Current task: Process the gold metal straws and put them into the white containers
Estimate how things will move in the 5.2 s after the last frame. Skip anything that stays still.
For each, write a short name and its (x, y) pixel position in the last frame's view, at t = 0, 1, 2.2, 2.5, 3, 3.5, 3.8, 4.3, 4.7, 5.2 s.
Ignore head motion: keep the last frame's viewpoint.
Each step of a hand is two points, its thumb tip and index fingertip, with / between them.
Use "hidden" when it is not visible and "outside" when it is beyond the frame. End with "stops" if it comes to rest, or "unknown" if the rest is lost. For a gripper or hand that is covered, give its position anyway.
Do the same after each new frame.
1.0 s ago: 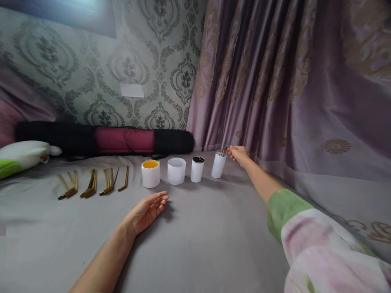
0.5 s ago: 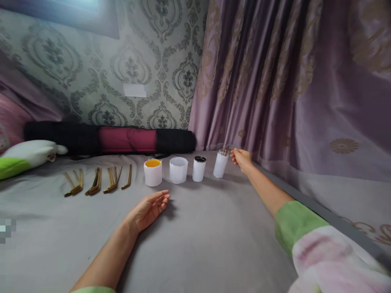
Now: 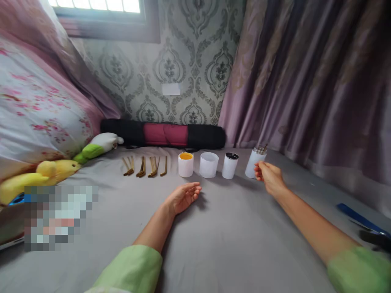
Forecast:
left hand: (197, 185)/(199, 184) (196, 184)/(199, 184) (185, 179)/(183, 179) (174, 177)/(173, 176) (164, 174)/(165, 172) stops
right hand: (258, 162)/(256, 165) (219, 177)/(217, 183) (219, 178)/(216, 185) stops

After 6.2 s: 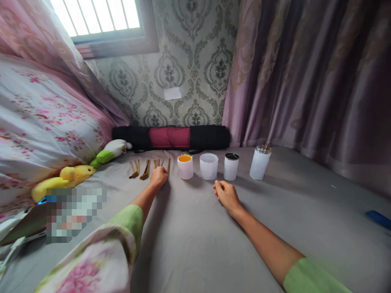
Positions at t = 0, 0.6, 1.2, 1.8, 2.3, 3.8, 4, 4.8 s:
gold metal straw: hidden hidden hidden (172, 167) (173, 168) (173, 170) (174, 170) (191, 158)
left hand: (167, 175)/(168, 174) (166, 174)/(168, 174) (171, 171)/(170, 170) (174, 174)/(173, 171) (176, 177)/(177, 173) (182, 178)/(183, 176) (183, 178)/(183, 176) (190, 183)/(194, 180)

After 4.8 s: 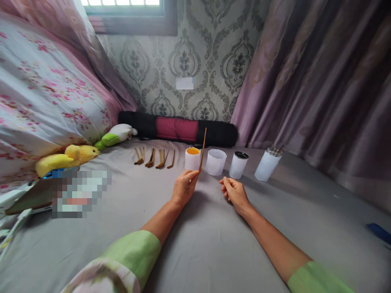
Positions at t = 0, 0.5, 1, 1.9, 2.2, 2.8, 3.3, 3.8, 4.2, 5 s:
gold metal straw: (203, 151) (218, 161) (225, 172) (225, 177) (226, 177) (227, 178) stops
left hand: (199, 176)/(203, 173) (201, 180)/(205, 176) (203, 183)/(207, 180) (204, 185)/(208, 183) (204, 185)/(208, 184) (205, 184)/(209, 184) (207, 181)/(208, 182) (212, 181)/(212, 184) (212, 185)/(213, 186) (211, 189)/(213, 187)

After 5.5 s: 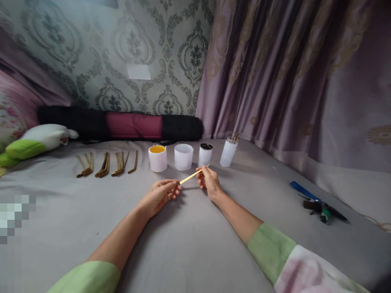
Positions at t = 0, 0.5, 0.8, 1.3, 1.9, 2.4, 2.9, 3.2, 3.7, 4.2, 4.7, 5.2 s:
gold metal straw: (194, 174) (193, 176) (193, 176) (194, 177) (195, 177) (215, 171) (239, 153) (247, 143) (258, 129) (256, 125) (253, 125) (246, 131)
right hand: (203, 166)/(197, 170) (214, 161)/(207, 166) (216, 162)/(211, 165) (215, 163)/(212, 167) (218, 164)/(215, 168) (237, 158)/(234, 163) (265, 142)/(262, 145) (277, 131)/(273, 134) (294, 115)/(287, 118) (288, 108)/(281, 113) (281, 107)/(274, 112) (266, 110)/(261, 115)

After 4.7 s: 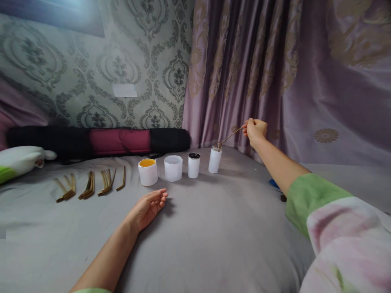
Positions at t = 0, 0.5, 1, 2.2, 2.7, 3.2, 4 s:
gold metal straw: (232, 134) (227, 140) (224, 143) (219, 148) stops
right hand: (250, 119)/(245, 123) (239, 122)/(237, 126) (234, 127)/(232, 130) (222, 139)/(221, 142) stops

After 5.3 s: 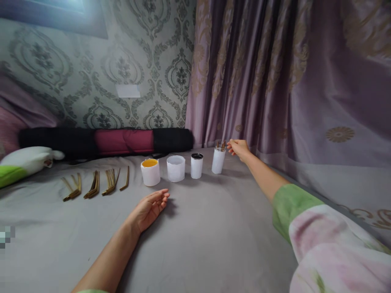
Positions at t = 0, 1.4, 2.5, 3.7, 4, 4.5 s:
left hand: (164, 194)/(167, 190) (163, 193)/(166, 190) (163, 192)/(166, 189) (126, 185)/(127, 185) stops
right hand: (229, 139)/(227, 145) (199, 172)/(198, 177) (190, 179)/(188, 185) stops

